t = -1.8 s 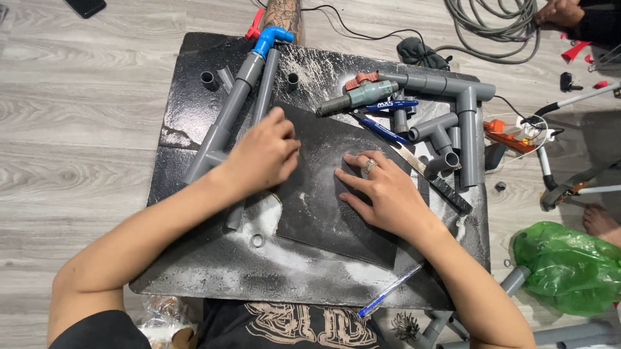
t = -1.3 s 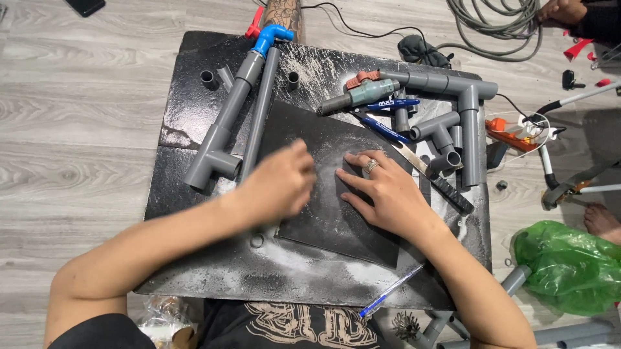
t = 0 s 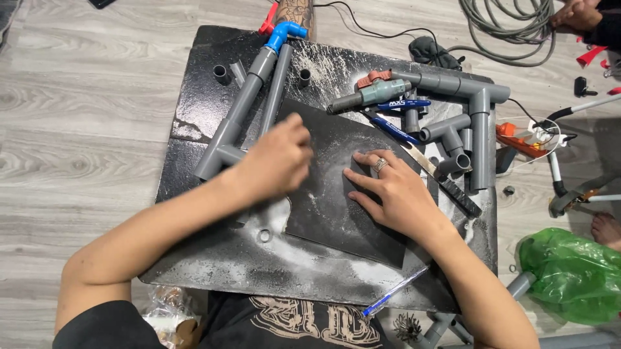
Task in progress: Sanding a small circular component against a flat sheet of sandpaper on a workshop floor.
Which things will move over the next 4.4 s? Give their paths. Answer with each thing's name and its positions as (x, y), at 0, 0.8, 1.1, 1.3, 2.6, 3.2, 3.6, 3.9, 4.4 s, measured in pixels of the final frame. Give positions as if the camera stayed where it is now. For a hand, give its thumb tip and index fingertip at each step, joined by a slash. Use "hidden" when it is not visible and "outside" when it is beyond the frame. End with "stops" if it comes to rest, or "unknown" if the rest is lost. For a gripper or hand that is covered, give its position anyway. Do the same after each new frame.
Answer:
left hand: (302, 159)/(300, 157) (303, 158)/(303, 152) (308, 167)/(306, 160) (312, 180)/(312, 177) (306, 169)/(303, 164) (306, 167)/(304, 164) (304, 166)/(305, 160) (298, 157)/(297, 150) (310, 185)/(314, 178)

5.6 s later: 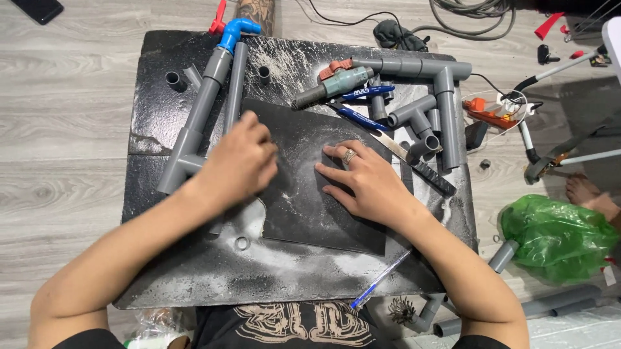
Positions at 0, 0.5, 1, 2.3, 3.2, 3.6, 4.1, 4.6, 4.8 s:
left hand: (270, 157)/(268, 152) (279, 170)/(283, 163) (267, 156)/(267, 146) (277, 166)/(275, 162) (275, 166)/(275, 158) (286, 185)/(283, 179) (264, 147)/(262, 142) (283, 176)/(283, 172) (277, 164)/(275, 158)

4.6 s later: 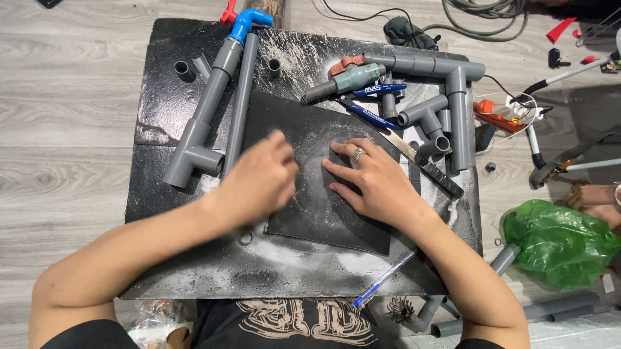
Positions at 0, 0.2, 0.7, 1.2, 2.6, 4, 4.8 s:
left hand: (289, 174)/(289, 170) (283, 162)/(282, 156) (280, 156)/(278, 152) (287, 172)/(286, 166) (287, 173)/(286, 167) (289, 172)/(290, 169) (296, 158)/(304, 145)

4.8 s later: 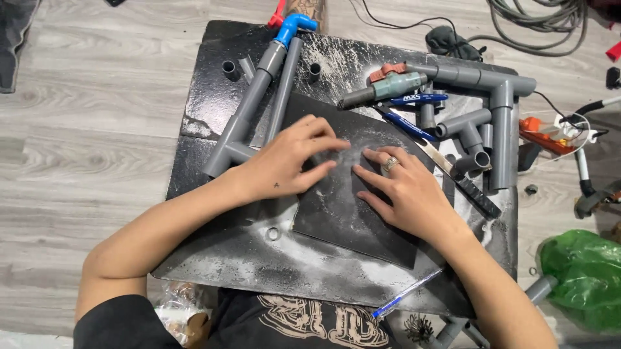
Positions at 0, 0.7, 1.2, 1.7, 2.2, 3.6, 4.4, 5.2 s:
small gray plastic ring: (346, 147) (350, 174) (353, 180) (353, 185) (357, 187) (354, 194) stops
left hand: (331, 162)/(341, 149) (346, 176)/(351, 168) (348, 181)/(350, 175) (348, 180)/(349, 180) (350, 183)/(354, 185) (355, 200)/(356, 195) (352, 194)/(353, 199) (355, 204)/(358, 191)
right hand: (361, 191)/(356, 168) (358, 182)/(360, 178) (360, 179)/(362, 179) (355, 189)/(359, 184) (359, 194)/(360, 193) (352, 199)/(352, 200) stops

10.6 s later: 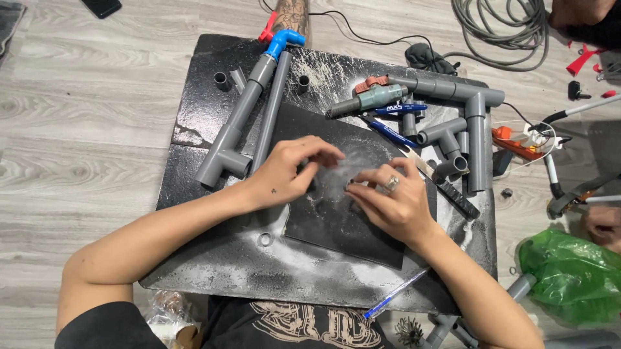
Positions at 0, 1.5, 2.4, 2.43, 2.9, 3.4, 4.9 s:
left hand: (321, 159)/(342, 159) (318, 165)/(328, 155) (316, 168)/(321, 164) stops
right hand: (351, 186)/(353, 186) (349, 188)/(348, 186) (364, 174)/(359, 169) (355, 184)/(349, 180) (346, 188)/(340, 189) (347, 179)/(343, 180) (347, 178)/(346, 178)

